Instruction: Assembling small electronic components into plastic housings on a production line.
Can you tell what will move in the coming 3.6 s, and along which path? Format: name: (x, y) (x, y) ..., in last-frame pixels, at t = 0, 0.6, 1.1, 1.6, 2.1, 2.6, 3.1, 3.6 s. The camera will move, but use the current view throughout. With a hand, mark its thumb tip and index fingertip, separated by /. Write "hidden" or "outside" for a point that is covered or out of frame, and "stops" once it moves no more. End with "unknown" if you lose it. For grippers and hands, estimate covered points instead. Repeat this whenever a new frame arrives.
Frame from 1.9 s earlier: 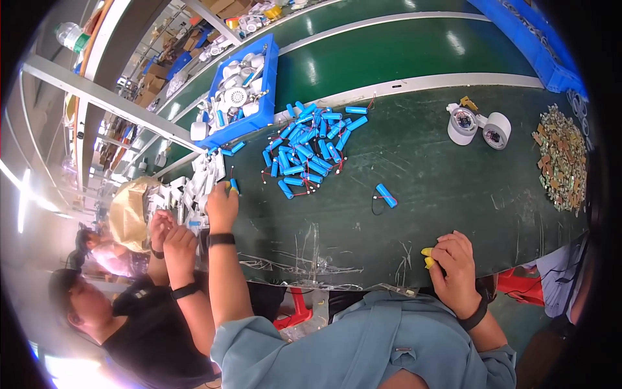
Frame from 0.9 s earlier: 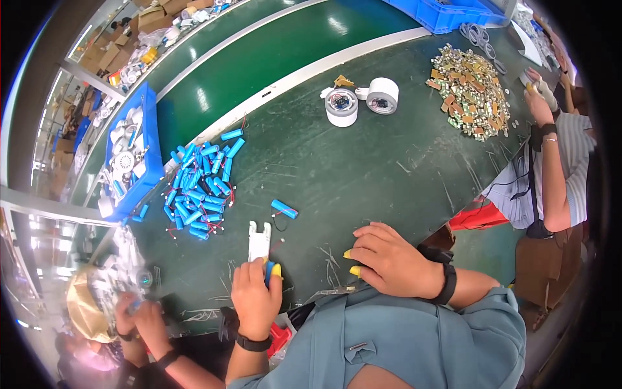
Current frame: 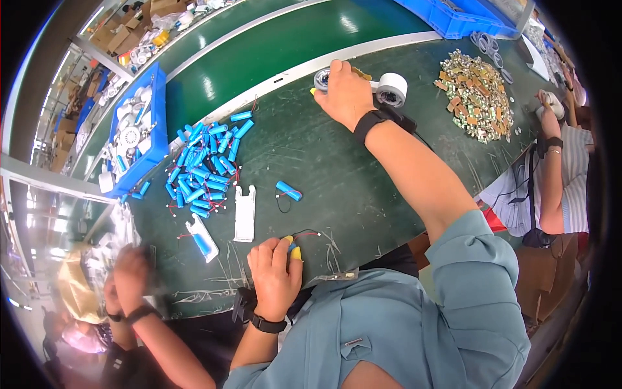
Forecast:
blue battery with wire: (291, 250) (283, 251) (268, 254) hidden hidden hidden hidden hidden
white fan head with circuit board: (326, 82) (283, 126) (366, 164) (373, 158) (359, 188) (352, 198) stops
left hand: (291, 255)/(289, 240) (288, 256)/(281, 239) (276, 255)/(266, 237) (284, 241)/(282, 218) (286, 245)/(288, 229) (335, 264)/(337, 249) (331, 262)/(335, 252) (331, 265)/(337, 255)
right hand: (317, 98)/(337, 76) (279, 139)/(288, 104) (388, 181)/(362, 176) (351, 201)/(340, 188) (361, 233)/(349, 238) (354, 250)/(341, 249) (355, 260)/(346, 263) (355, 262)/(345, 264)

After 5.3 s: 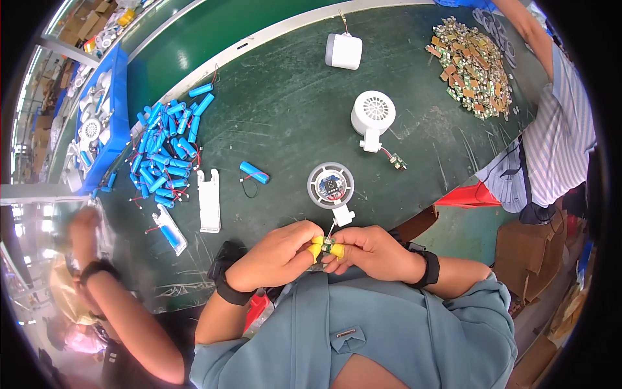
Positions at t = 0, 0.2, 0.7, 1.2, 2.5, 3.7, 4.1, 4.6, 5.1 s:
white plastic handle shell: (209, 201) (209, 201) (209, 201) (225, 229) (295, 245) (310, 241) (249, 255) (301, 245) (213, 267)
blue battery with wire: hidden hidden (283, 241) (280, 246) (304, 258) (299, 246) hidden hidden hidden
white fan head with circuit board: (330, 186) (330, 187) (334, 181) (334, 181) (334, 181) (334, 181) (317, 192) (348, 228) (356, 227)
left hand: (308, 252)/(317, 241) (309, 251)/(319, 241) (259, 240)/(250, 212) (223, 260)/(203, 239) (285, 269)/(265, 234) (310, 257)/(304, 226) (310, 248)/(309, 236) (346, 273)/(344, 258) (381, 269)/(378, 252)
right hand: (338, 249)/(323, 252) (337, 250)/(325, 254) (350, 252)/(349, 239) (303, 257)/(290, 238) (331, 257)/(317, 245) (374, 214)/(369, 188) (352, 219)/(351, 186) (363, 217)/(345, 185) (390, 196)/(355, 178)

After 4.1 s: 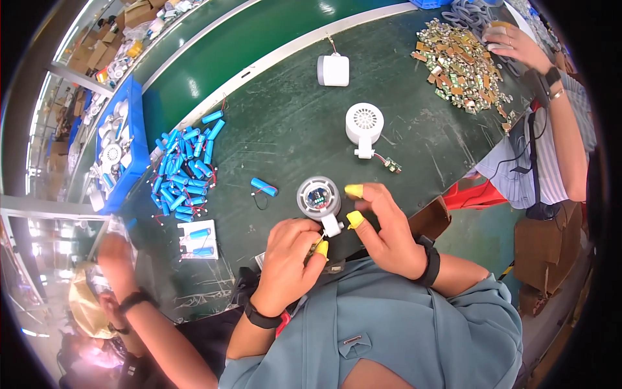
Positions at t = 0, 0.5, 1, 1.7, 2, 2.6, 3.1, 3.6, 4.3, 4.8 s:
white plastic handle shell: (262, 260) (308, 247) (229, 274) (167, 290) (152, 282) stops
white fan head with circuit board: (319, 198) (346, 226) (353, 224) (144, 276) (132, 279) (132, 279) hidden hidden hidden hidden
white fan head with circuit board: (364, 124) (364, 124) (364, 124) (364, 124) (369, 124) (359, 182) (358, 184) (358, 184) (354, 189) (354, 190)
white handle shell with battery: (198, 232) (198, 232) (198, 232) (198, 232) (202, 230) (275, 241) (281, 234) (288, 237) (298, 240) (320, 234)
left hand: (319, 253)/(317, 241) (353, 272)/(349, 257) (384, 265)/(378, 247) (152, 279)/(144, 277) (220, 240)/(198, 226) (264, 274)/(260, 266) (274, 235)/(270, 223) (315, 253)/(318, 239) (317, 252)/(324, 244) (318, 258)/(319, 244)
right hand: (355, 221)/(350, 191) (364, 218)/(346, 191) (386, 196)/(353, 184) (385, 174)/(388, 143) (388, 172)/(389, 150) (341, 229)/(334, 227) (344, 236)/(336, 233) (340, 243)/(333, 245) (341, 250)/(340, 257) (342, 252)/(341, 255)

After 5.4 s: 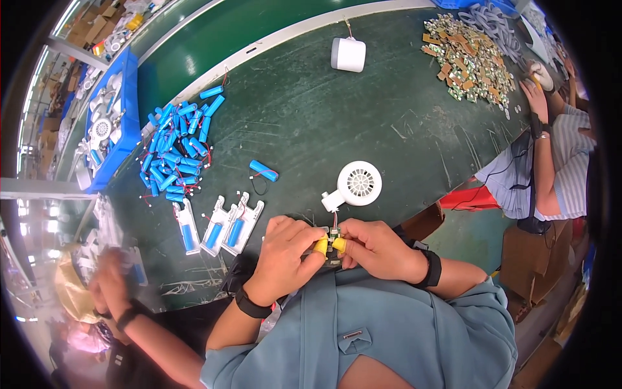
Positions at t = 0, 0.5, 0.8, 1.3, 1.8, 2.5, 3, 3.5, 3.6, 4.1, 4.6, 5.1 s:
white fan head with circuit board: (360, 183) (358, 184) (358, 186) (356, 186) (350, 190) (344, 192) (343, 194) (346, 191) (349, 191) (343, 215) (133, 246) hidden
white handle shell with battery: hidden hidden hidden hidden hidden hidden hidden (317, 261) (322, 263) (326, 267) (137, 272) hidden
left hand: (317, 250)/(320, 236) (319, 247)/(318, 236) (318, 250)/(321, 239) (317, 249)/(321, 238) (309, 253)/(314, 240) (309, 253)/(317, 240) (310, 255)/(317, 243) (305, 255)/(315, 243) (310, 257)/(319, 245) (312, 253)/(323, 236) (120, 263)/(121, 256) (207, 255)/(204, 242)
right hand: (343, 243)/(337, 245) (345, 241)/(339, 242) (345, 239)/(339, 241) (342, 240)/(338, 240) (343, 246)/(328, 247) (335, 246)/(321, 254) (331, 246)/(321, 255) (342, 244)/(328, 248) (344, 244)/(330, 247) (348, 254)/(333, 246) (345, 254)/(331, 247) (364, 40)/(367, 36)

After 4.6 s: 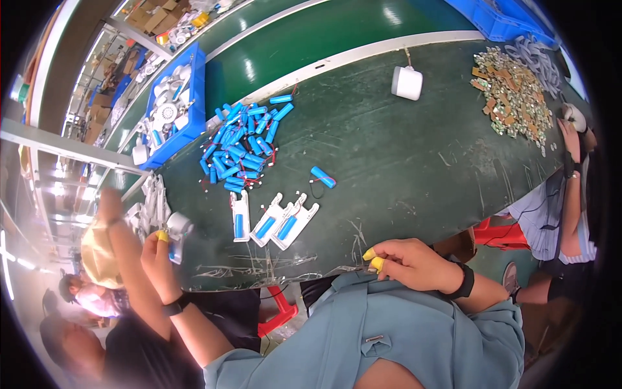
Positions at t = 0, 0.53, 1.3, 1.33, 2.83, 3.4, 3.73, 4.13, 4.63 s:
white fan head with circuit board: (407, 83) (407, 83) (410, 160) (410, 163) (406, 181) (406, 187) (401, 191) (398, 196) (398, 198)
white handle shell with battery: (293, 224) (293, 224) (293, 224) (293, 224) (293, 224) (306, 212) (311, 235) (335, 230) (343, 227)
blue battery with wire: (324, 177) (324, 177) (339, 202) (341, 204) (354, 198) stops
left hand: (163, 239)/(165, 232) (254, 245)/(256, 232) (353, 243)/(355, 220) (351, 244)/(354, 223) (336, 226)/(324, 203) (298, 213)/(294, 198) (326, 251)/(334, 237) (358, 257)/(363, 243) (362, 257)/(368, 244)
right hand: (381, 264)/(369, 257) (419, 70)/(421, 66) (415, 231)/(408, 201) (414, 234)/(407, 204) (389, 245)/(384, 240) (388, 248)/(383, 243) (386, 254)/(378, 248) (387, 258)/(378, 246) (386, 257)/(382, 252)

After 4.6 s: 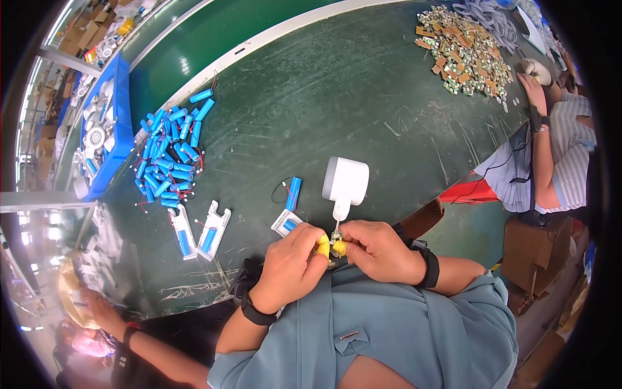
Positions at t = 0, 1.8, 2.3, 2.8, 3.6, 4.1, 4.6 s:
white fan head with circuit board: (346, 181) (340, 191) (356, 210) (202, 291) (101, 253) hidden hidden
white handle shell with battery: (289, 225) (294, 229) (300, 246) (179, 321) (115, 236) (115, 236) hidden
white handle shell with battery: (213, 231) (213, 231) (213, 231) (213, 231) (224, 224) (317, 222) (297, 207)
left hand: (319, 250)/(322, 236) (319, 261)/(322, 247) (333, 275)/(339, 259) (169, 306)/(155, 290) (222, 230)/(220, 219) (304, 229)/(308, 218) (285, 204)/(285, 191)
right hand: (346, 245)/(340, 241) (357, 217)/(351, 167) (359, 231)/(361, 176) (342, 247)/(326, 213) (341, 235)/(324, 219) (325, 220)/(319, 202) (317, 219)/(312, 201)

